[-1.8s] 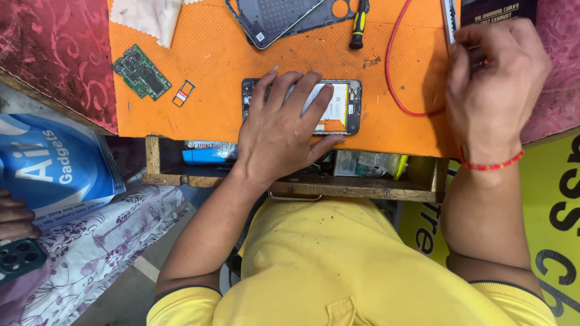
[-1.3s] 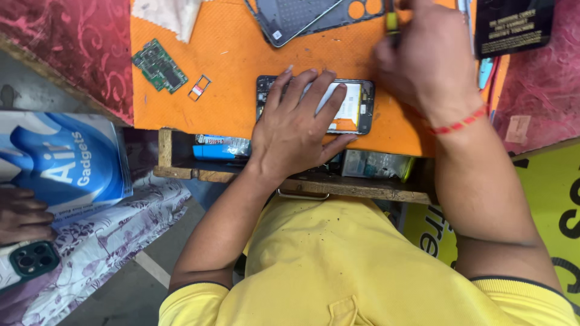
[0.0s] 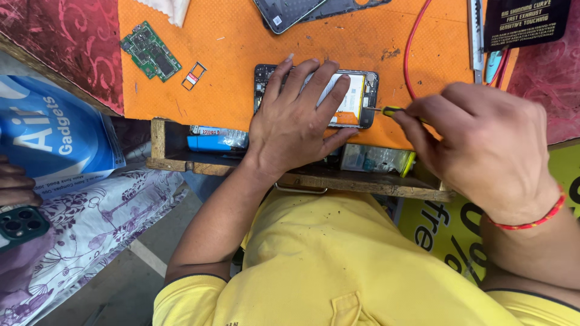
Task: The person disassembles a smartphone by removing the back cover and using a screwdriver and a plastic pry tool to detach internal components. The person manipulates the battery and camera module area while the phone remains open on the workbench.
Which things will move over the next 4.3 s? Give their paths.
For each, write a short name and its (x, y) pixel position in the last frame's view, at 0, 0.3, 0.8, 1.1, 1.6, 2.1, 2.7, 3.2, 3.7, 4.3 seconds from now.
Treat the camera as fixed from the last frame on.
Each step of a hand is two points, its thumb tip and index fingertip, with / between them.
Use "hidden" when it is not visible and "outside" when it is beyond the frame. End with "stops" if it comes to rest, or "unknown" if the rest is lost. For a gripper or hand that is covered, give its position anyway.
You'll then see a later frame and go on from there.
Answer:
yellow and black screwdriver: (403, 114) (398, 112) (391, 109) (386, 107) (363, 109) (374, 102) (453, 99) (467, 96) (440, 106) (477, 129)
left hand: (353, 131)/(342, 78) (353, 130)/(343, 78) (353, 134)/(341, 87) (339, 148)/(330, 128) (351, 170)/(326, 103) (345, 129)/(343, 107) (350, 112)/(349, 110) (362, 87)/(353, 85) unknown
right hand: (399, 118)/(421, 118) (413, 116)/(395, 99) (414, 123)/(400, 103) (401, 115)/(422, 100) (378, 119)/(385, 101) (383, 113)/(379, 84) (431, 105)/(436, 79) (445, 102)/(457, 90) (463, 89)/(476, 75) (474, 45)/(487, 27)

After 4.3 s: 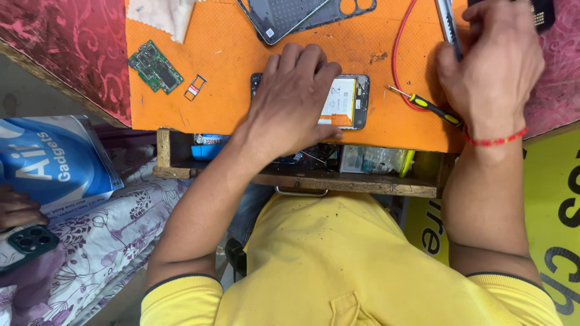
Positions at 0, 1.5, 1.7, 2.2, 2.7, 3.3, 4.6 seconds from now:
opened smartphone with exposed battery: (311, 101) (330, 137) (333, 145) (336, 144) (343, 144) (333, 129) (317, 99)
left hand: (334, 137)/(335, 70) (324, 147)/(325, 132) (330, 154)/(332, 137) (334, 158)/(333, 142) (335, 153)/(338, 138) (325, 135)/(326, 105) (336, 133)/(329, 75)
right hand: (459, 50)/(469, 33) (359, 110)/(379, 92) (356, 113)/(375, 96) (359, 118)/(374, 98) (365, 120)/(391, 99) (387, 109)/(418, 91) (450, 51)/(463, 19)

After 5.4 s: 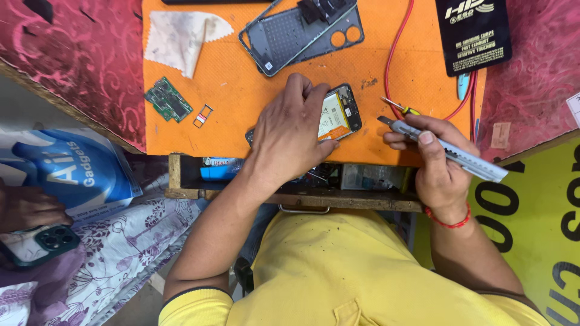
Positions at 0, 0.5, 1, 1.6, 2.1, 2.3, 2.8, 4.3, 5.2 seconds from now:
opened smartphone with exposed battery: (310, 121) (333, 136) (341, 147) (341, 148) (340, 148) (340, 147) (342, 146) (322, 159) (330, 155)
silver utility knife: (446, 150) (467, 151) (433, 152) (418, 164) (426, 153) (404, 157) (443, 101) (391, 36) (388, 162)
left hand: (333, 145)/(324, 87) (347, 121)/(338, 97) (343, 130)/(344, 113) (346, 132)/(343, 111) (345, 130)/(344, 111) (346, 128)/(342, 109) (347, 124)/(348, 105) (335, 137)/(325, 120) (349, 140)/(340, 118)
right hand: (425, 131)/(409, 118) (413, 125)/(423, 119) (378, 112)/(394, 106) (373, 111)/(389, 112) (375, 107)/(390, 107) (373, 108)/(386, 109) (396, 95)/(404, 89) (359, 16)/(360, 9) (360, 121)/(363, 109)

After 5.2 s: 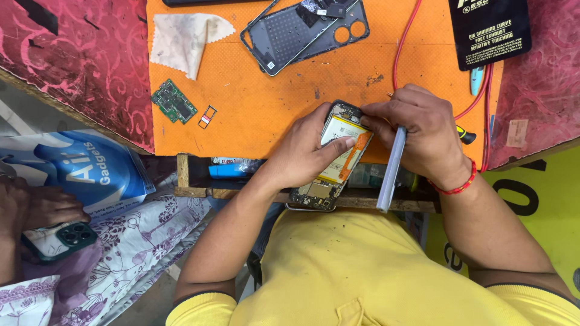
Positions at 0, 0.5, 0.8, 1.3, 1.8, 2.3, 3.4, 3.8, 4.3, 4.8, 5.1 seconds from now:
opened smartphone with exposed battery: (334, 157) (336, 156) (321, 144) (316, 136) (310, 128) stops
silver utility knife: (393, 165) (402, 157) (427, 83) (415, 64) stops
metal tweezers: hidden hidden hidden hidden hidden hidden (436, 117) (419, 135) (328, 160) (396, 203) (443, 134)
left hand: (354, 141)/(345, 118) (355, 141)/(346, 117) (342, 136)/(337, 100) (340, 136)/(350, 96) (286, 200)/(280, 191) (292, 204)/(284, 202) (333, 169)/(323, 151) (356, 168)/(350, 150) (286, 179)/(283, 170) (327, 210)/(318, 208) (311, 174)/(297, 149)
right hand: (366, 121)/(368, 109) (369, 119)/(371, 108) (420, 72)/(434, 72) (435, 117)/(450, 95) (330, 187)/(317, 177) (319, 171)/(321, 167) (398, 135)/(391, 131) (391, 149)/(391, 140) (359, 190)/(355, 155) (365, 203)/(359, 195) (396, 125)/(403, 111)

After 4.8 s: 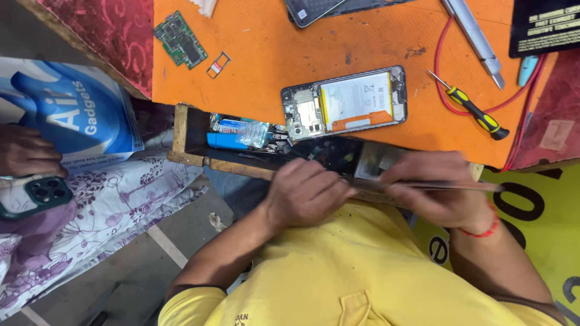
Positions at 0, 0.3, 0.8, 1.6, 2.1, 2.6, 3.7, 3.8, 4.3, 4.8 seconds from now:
opened smartphone with exposed battery: (343, 103) (346, 100) (355, 103) (362, 106) (362, 110) (362, 113) (357, 112) stops
metal tweezers: (430, 186) (498, 115) (483, 106) (493, 90) (494, 81) (484, 74) (479, 78) (475, 76) (506, 103) (479, 121)
left hand: (350, 188)/(342, 185) (339, 148)/(331, 118) (365, 139)/(371, 67) (362, 135)/(384, 73) (358, 137)/(388, 80) (351, 138)/(395, 87) (345, 139)/(389, 91) (346, 139)/(390, 91) (348, 141)/(383, 84) (359, 139)/(375, 76)
right hand: (397, 183)/(391, 175) (445, 101)/(453, 86) (433, 97)/(448, 90) (442, 91)/(455, 87) (438, 99)/(446, 89) (433, 93)/(437, 96) (426, 99)/(422, 105) (424, 97)/(421, 104) (441, 107)/(440, 99) (431, 106)/(452, 102)

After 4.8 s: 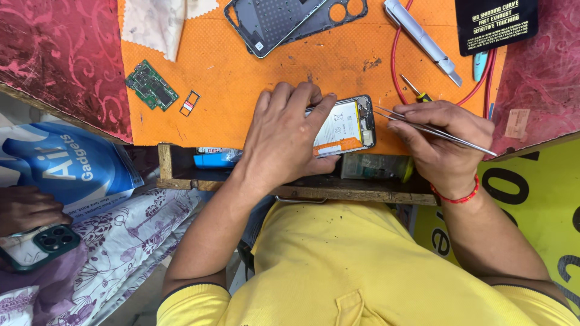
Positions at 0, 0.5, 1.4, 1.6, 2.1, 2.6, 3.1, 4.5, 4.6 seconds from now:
opened smartphone with exposed battery: (321, 129) (321, 129) (321, 130) (322, 129) (323, 129) (324, 130) (323, 129) (301, 128) (301, 128)
silver utility knife: (422, 40) (422, 40) (422, 40) (422, 40) (422, 40) (422, 40) (422, 40) (443, 94) (437, 98)
metal tweezers: (437, 132) (424, 135) (432, 124) (432, 146) (418, 165) (433, 161) (418, 165) (416, 44) (416, 44)
left hand: (327, 159)/(331, 99) (328, 161)/(332, 98) (329, 160)/(332, 98) (330, 160)/(332, 99) (328, 161)/(329, 99) (329, 159)/(331, 101) (326, 159)/(328, 100) (309, 156)/(312, 98) (308, 158)/(311, 98)
right hand: (391, 121)/(409, 116) (383, 123)/(401, 118) (389, 114)/(409, 109) (397, 127)/(414, 121) (387, 150)/(398, 143) (398, 144)/(418, 141) (390, 149)/(406, 145) (404, 90)/(405, 87) (400, 98)/(393, 91)

